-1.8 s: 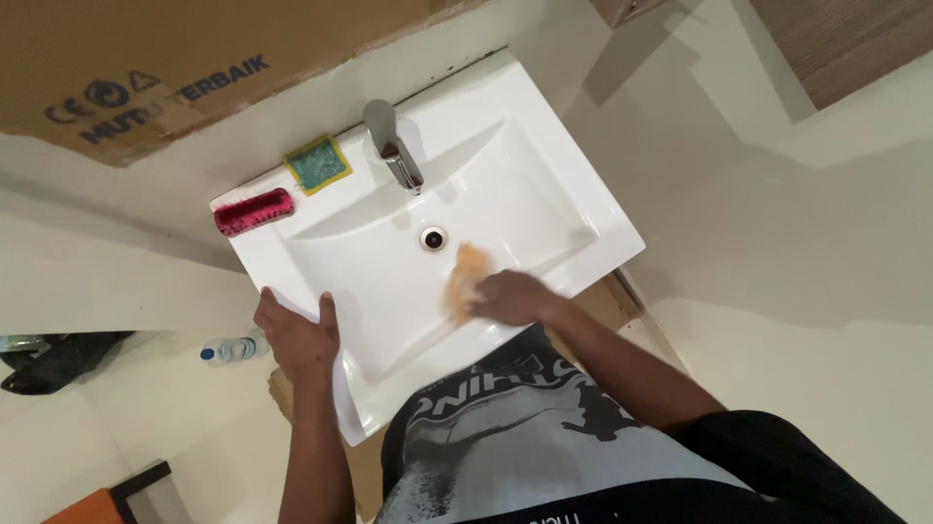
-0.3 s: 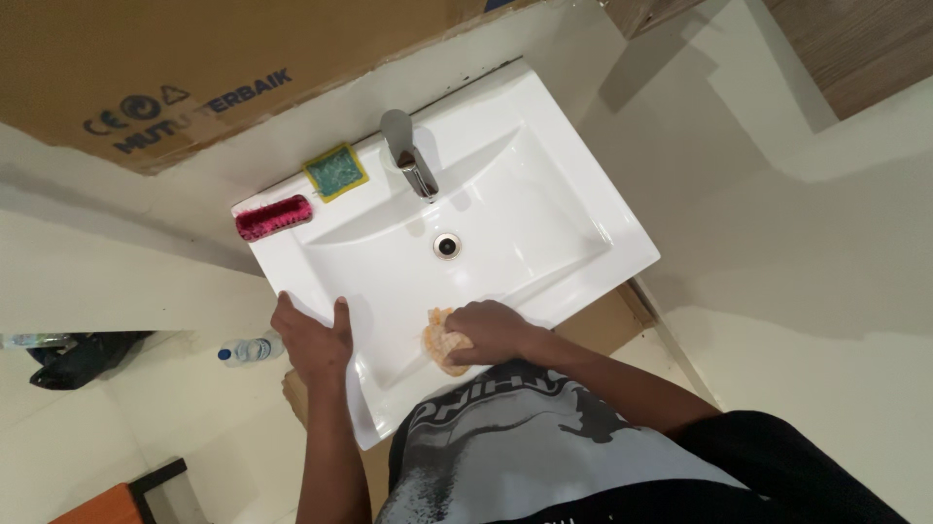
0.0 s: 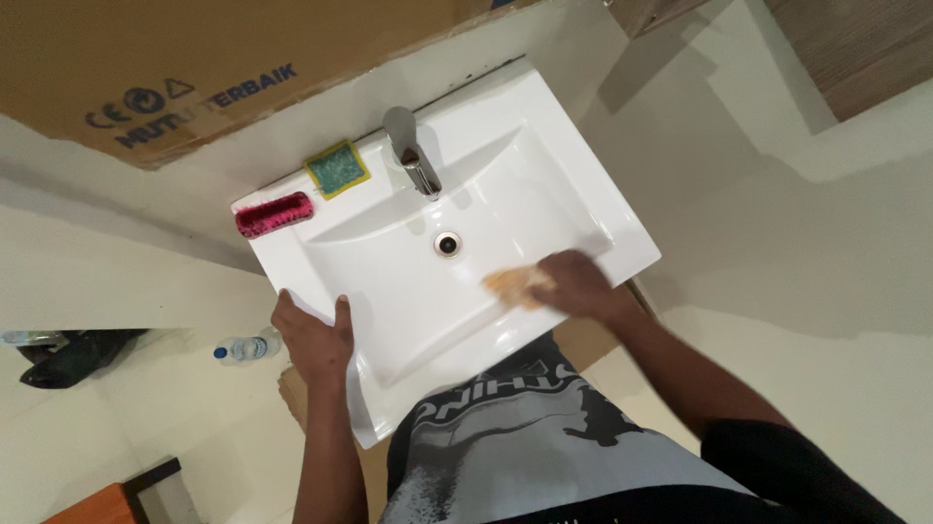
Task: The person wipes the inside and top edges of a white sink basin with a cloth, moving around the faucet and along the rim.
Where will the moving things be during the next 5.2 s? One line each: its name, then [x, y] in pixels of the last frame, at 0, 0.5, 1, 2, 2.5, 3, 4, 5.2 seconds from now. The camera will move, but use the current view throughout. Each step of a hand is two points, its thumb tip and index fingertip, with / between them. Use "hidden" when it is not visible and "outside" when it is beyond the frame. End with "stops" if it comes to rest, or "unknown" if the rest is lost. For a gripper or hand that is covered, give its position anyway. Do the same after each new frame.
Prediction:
orange cleaning cloth: [518, 287] [450, 339] [460, 312] [492, 258] [412, 257] [469, 226] [500, 254] [475, 304]
right hand: [532, 293]/[543, 274] [451, 367]/[443, 332] [465, 330]/[470, 316] [505, 294]/[499, 248] [429, 280]/[414, 250] [493, 241]/[485, 219] [516, 272]/[514, 251] [488, 319]/[510, 322]

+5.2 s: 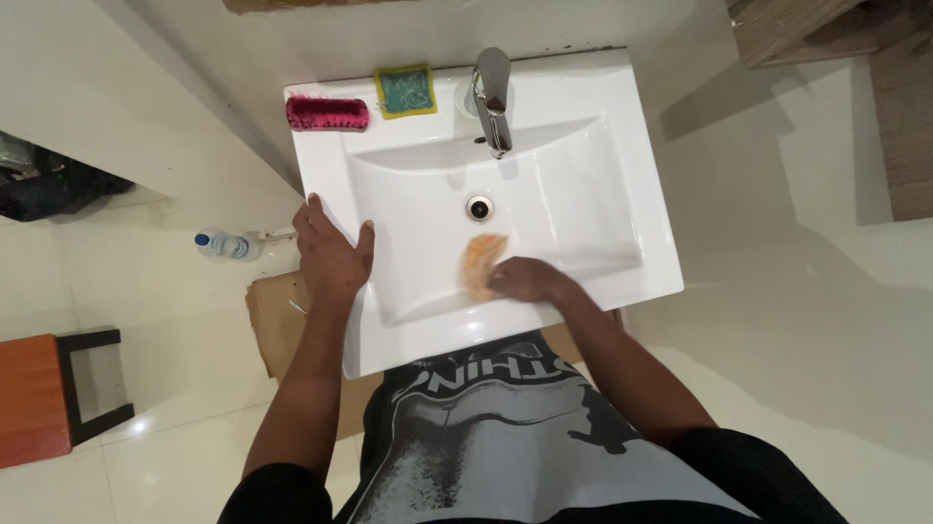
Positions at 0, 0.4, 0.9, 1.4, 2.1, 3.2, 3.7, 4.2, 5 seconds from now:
orange cleaning cloth: [483, 265] [454, 289] [434, 286] [462, 272] [476, 267] [518, 193] [403, 212] [528, 214] [410, 277]
right hand: [491, 284]/[509, 295] [481, 309]/[470, 272] [442, 304]/[450, 285] [483, 286]/[500, 282] [502, 287]/[499, 261] [535, 224]/[539, 182] [417, 243]/[409, 229] [513, 229]/[527, 219] [420, 304]/[417, 283]

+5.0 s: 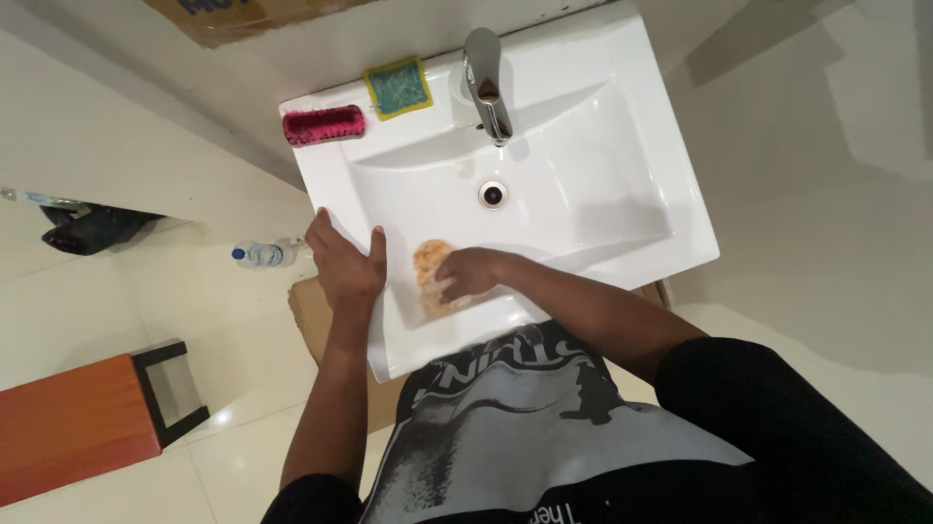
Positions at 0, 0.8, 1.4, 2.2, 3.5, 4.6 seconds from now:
orange cleaning cloth: [434, 275] [426, 284] [575, 228] [530, 241] [397, 200] [477, 129]
right hand: [447, 301]/[442, 280] [437, 309]/[438, 297] [567, 251]/[584, 239] [528, 266]/[549, 256] [392, 200]/[394, 189] [478, 145]/[486, 105]

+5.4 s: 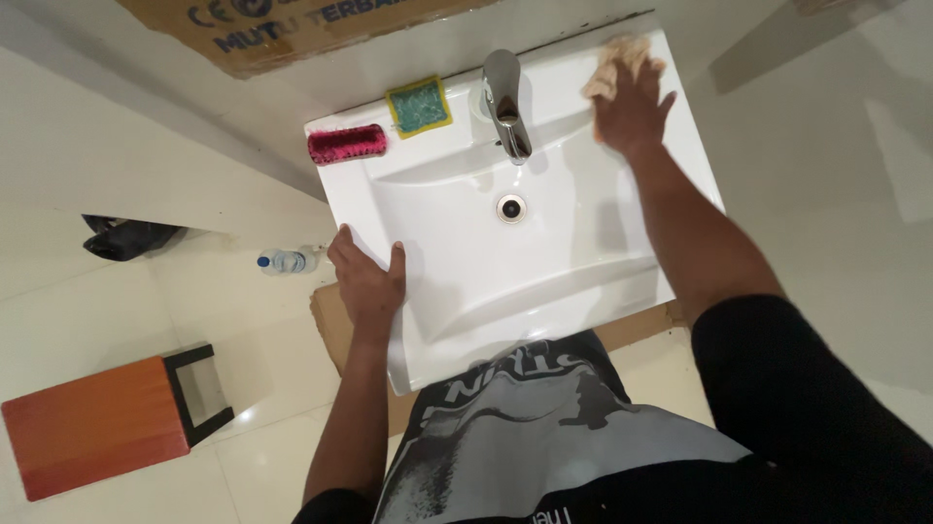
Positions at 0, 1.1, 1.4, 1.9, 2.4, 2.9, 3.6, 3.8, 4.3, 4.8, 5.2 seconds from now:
orange cleaning cloth: [620, 70] [410, 284] [445, 310] [511, 281] [476, 304] [560, 260] [482, 291] [550, 268] [604, 245] [589, 256] [574, 253]
right hand: [594, 96]/[623, 56] [418, 327]/[413, 259] [462, 321]/[460, 319] [518, 303]/[524, 294] [493, 352]/[480, 306] [572, 283]/[583, 258] [493, 328]/[497, 296] [573, 288]/[581, 262] [619, 275]/[631, 256] [592, 294]/[605, 262] [582, 276]/[595, 258]

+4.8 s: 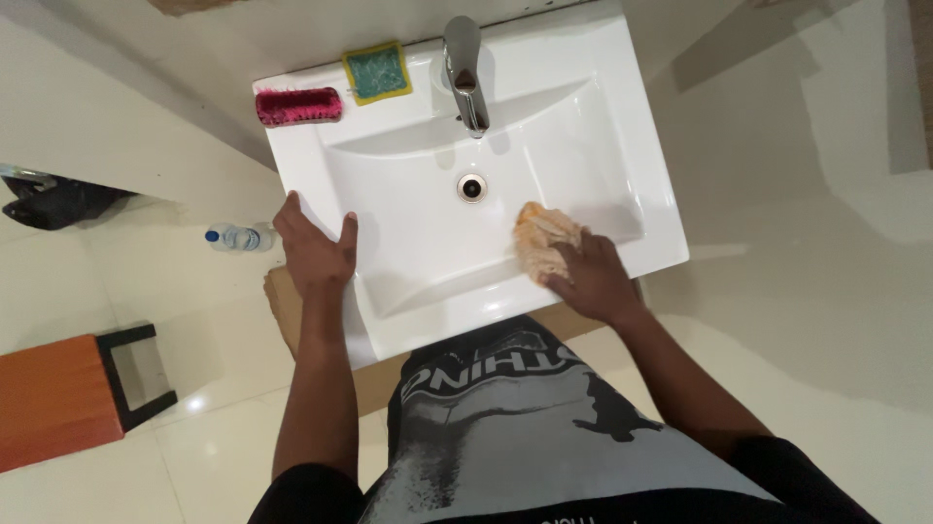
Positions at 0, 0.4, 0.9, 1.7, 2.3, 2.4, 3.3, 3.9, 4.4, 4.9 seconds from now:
orange cleaning cloth: [544, 242] [530, 239] [489, 245] [538, 234] [550, 138] [539, 139] [435, 180] [497, 195] [500, 230] [486, 177]
right hand: [545, 279]/[559, 247] [537, 262]/[551, 245] [507, 274]/[506, 266] [576, 251]/[587, 243] [593, 143]/[585, 131] [576, 134]/[572, 126] [472, 187]/[479, 166] [528, 223]/[530, 218] [524, 261]/[527, 246] [508, 175]/[504, 156]

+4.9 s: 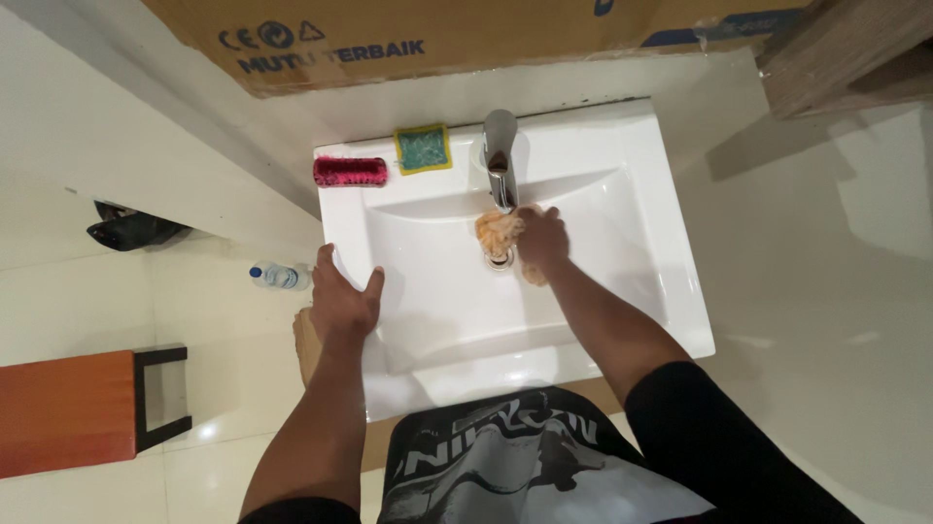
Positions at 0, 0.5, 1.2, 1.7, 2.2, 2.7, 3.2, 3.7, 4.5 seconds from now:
orange cleaning cloth: [504, 236] [419, 289] [506, 231] [390, 249] [412, 337] [579, 308] [555, 283] [448, 254] hidden
left hand: [380, 274]/[328, 247] [381, 273]/[328, 246] [381, 272]/[329, 245] [381, 275]/[330, 247] [367, 269]/[323, 248] [362, 268]/[317, 249] [362, 270]/[317, 250] [371, 276]/[325, 256] unknown
right hand: [527, 236]/[525, 218] [430, 293]/[402, 261] [527, 232]/[538, 216] [396, 268]/[391, 232] [421, 352]/[430, 346] [573, 330]/[569, 316] [553, 317]/[549, 277] [437, 280]/[446, 236] unknown

